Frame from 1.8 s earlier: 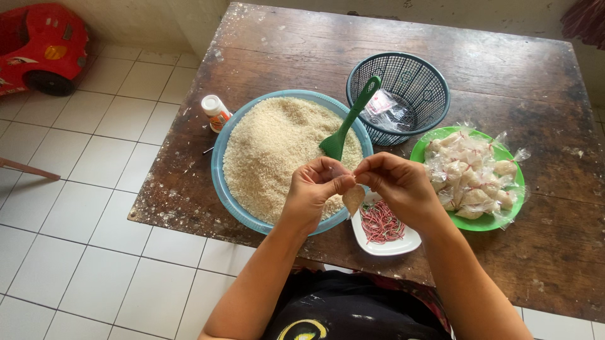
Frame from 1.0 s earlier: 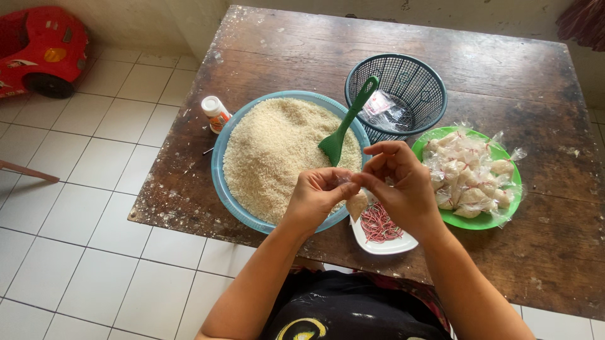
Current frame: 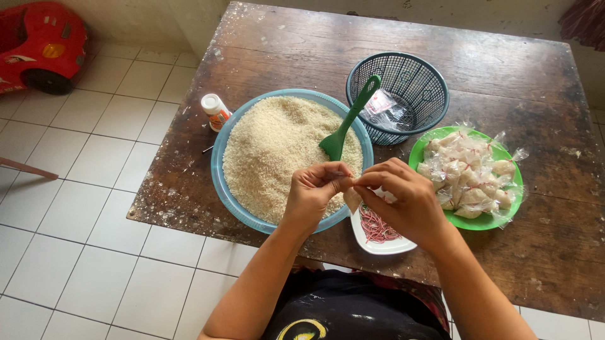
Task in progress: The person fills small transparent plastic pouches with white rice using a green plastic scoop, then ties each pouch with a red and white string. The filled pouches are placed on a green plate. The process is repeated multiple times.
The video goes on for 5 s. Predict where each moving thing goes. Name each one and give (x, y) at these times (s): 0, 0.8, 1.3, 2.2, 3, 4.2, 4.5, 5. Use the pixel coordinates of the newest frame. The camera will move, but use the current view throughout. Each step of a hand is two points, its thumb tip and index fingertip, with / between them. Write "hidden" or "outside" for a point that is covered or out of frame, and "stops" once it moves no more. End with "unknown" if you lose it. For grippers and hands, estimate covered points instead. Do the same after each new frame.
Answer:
tied plastic pouch of rice: (353, 197) (356, 198) (350, 193) (343, 172) (491, 185) hidden hidden hidden
small transparent plastic pouch: hidden hidden hidden hidden hidden hidden (403, 101) (351, 162)
left hand: (351, 181)/(352, 175) (350, 179)/(350, 173) (349, 178)/(347, 170) (356, 170)/(340, 152) (406, 199)/(399, 162) (352, 163)/(348, 144) (351, 160)/(347, 143) (344, 177)/(326, 150)
right hand: (359, 190)/(359, 181) (360, 186)/(369, 182) (353, 190)/(357, 178) (349, 194)/(358, 168) (471, 183)/(489, 180) (387, 116)/(388, 115) (407, 97)/(406, 99) (363, 155)/(362, 157)

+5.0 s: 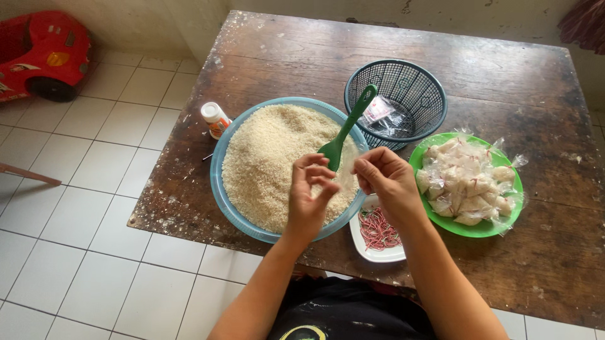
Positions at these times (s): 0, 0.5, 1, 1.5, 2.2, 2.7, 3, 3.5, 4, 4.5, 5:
small transparent plastic pouch: (349, 170) (330, 171) (329, 176) (330, 176) (328, 177) (331, 182) (330, 178) (330, 178) (322, 177) (320, 177) (319, 189)
left hand: (341, 185)/(324, 158) (327, 178)/(324, 173) (325, 179)/(324, 175) (321, 181)/(318, 178) (326, 185)/(327, 181) (340, 195)/(318, 158) (335, 191)/(332, 168) (331, 187)/(337, 180) (333, 187)/(328, 164) (318, 186)/(313, 161) (312, 185)/(320, 179)
right hand: (361, 163)/(360, 165) (335, 179)/(335, 173) (332, 182)/(336, 178) (340, 175)/(340, 170) (332, 182)/(333, 173) (336, 177)/(338, 174) (336, 169)/(338, 165) (346, 178)/(340, 168) (337, 180)/(329, 169) (330, 181)/(327, 171) (328, 190)/(324, 180)

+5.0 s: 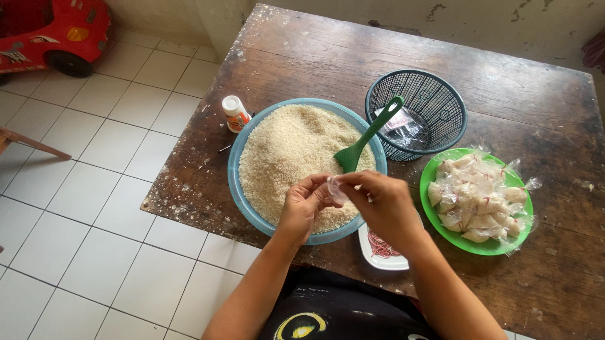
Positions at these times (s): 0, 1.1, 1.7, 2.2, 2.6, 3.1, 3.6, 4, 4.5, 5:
small transparent plastic pouch: (336, 189) (326, 180) stops
green plastic scoop: (370, 133) (387, 151) (397, 143) (405, 148) (396, 144) (394, 145) (405, 133) (397, 140) (396, 146) (392, 147)
left hand: (328, 184)/(336, 179) (312, 178)/(321, 173) stops
right hand: (346, 191)/(342, 180) (388, 147)/(392, 142) (415, 135)/(418, 126) (410, 150)/(419, 140) (395, 137)/(398, 133) (395, 139)/(398, 135) (421, 125)/(426, 119) (401, 138)/(405, 131) (394, 138)/(397, 133) (392, 139)/(395, 135)

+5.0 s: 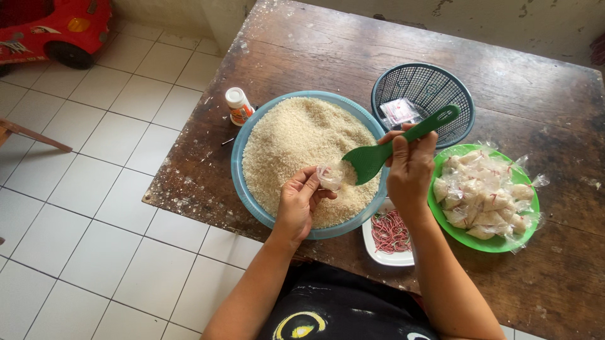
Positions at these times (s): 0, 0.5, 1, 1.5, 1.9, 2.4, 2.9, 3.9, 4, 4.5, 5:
green plastic scoop: (399, 144) (415, 131) (414, 142) (374, 147) (399, 142) (418, 132) (418, 137) (409, 137) (413, 134) (413, 133) (381, 137)
left hand: (316, 173)/(327, 169) (317, 175)/(326, 170) (316, 174)/(326, 170) (319, 186)/(324, 166) (324, 183)/(326, 170) stops
right hand: (399, 136)/(402, 131) (432, 121)/(435, 115) (413, 143)/(421, 135) (370, 143)/(375, 137) (402, 134)/(406, 130) (436, 123)/(439, 117) (425, 135)/(428, 130) (419, 127)/(422, 121) (426, 122)/(429, 117) (416, 130)/(420, 124) (379, 132)/(382, 123)

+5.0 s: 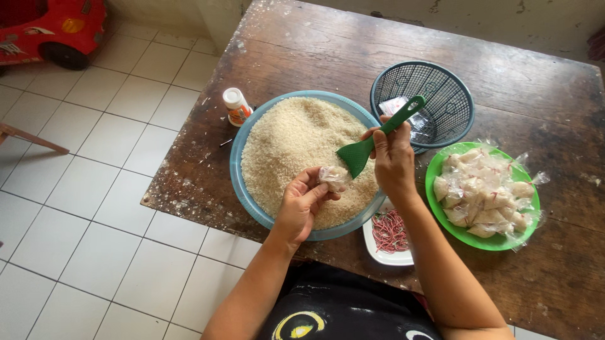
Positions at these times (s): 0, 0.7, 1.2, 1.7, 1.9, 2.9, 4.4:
small transparent plastic pouch: (334, 178) (340, 171) (337, 171) (335, 166) stops
green plastic scoop: (380, 135) (384, 130) (384, 130) (384, 130) (384, 130) (391, 136) (427, 124)
left hand: (326, 183)/(330, 170) (335, 179)/(338, 166) (336, 178)/(339, 165) (330, 164)/(330, 149) (334, 168)/(335, 152) (339, 180)/(331, 153) (335, 174)/(329, 152)
right hand: (377, 130)/(380, 121) (350, 158)/(354, 156) (337, 172)/(345, 155) (340, 156)/(345, 153) (347, 158)/(349, 146) (390, 131)/(393, 127) (444, 119)/(444, 115)

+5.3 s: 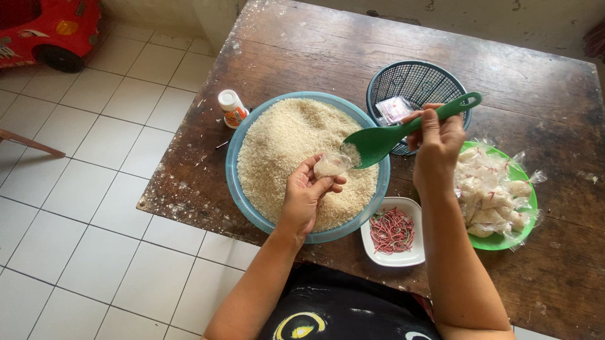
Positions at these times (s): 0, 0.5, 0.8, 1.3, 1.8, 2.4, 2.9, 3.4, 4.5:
small transparent plastic pouch: (332, 165) (331, 165) (331, 165) (330, 164) (333, 167) (335, 166) (331, 175) (334, 176) (342, 187)
green plastic scoop: (409, 127) (423, 119) (411, 123) (381, 129) stops
left hand: (332, 176)/(326, 153) (333, 175)/(327, 152) (332, 174)/(327, 154) (332, 174)/(333, 155) (334, 175)/(334, 157) (337, 176)/(337, 155) (346, 179)/(347, 165) (343, 180)/(350, 169) (340, 178)/(353, 173)
right hand: (429, 109)/(426, 108) (446, 106)/(442, 107) (414, 109)/(414, 107) (386, 133)/(406, 119) (349, 156)/(352, 156) (342, 160)/(348, 155) (331, 157)/(337, 155) (337, 162)/(345, 153) (347, 168)/(350, 161)

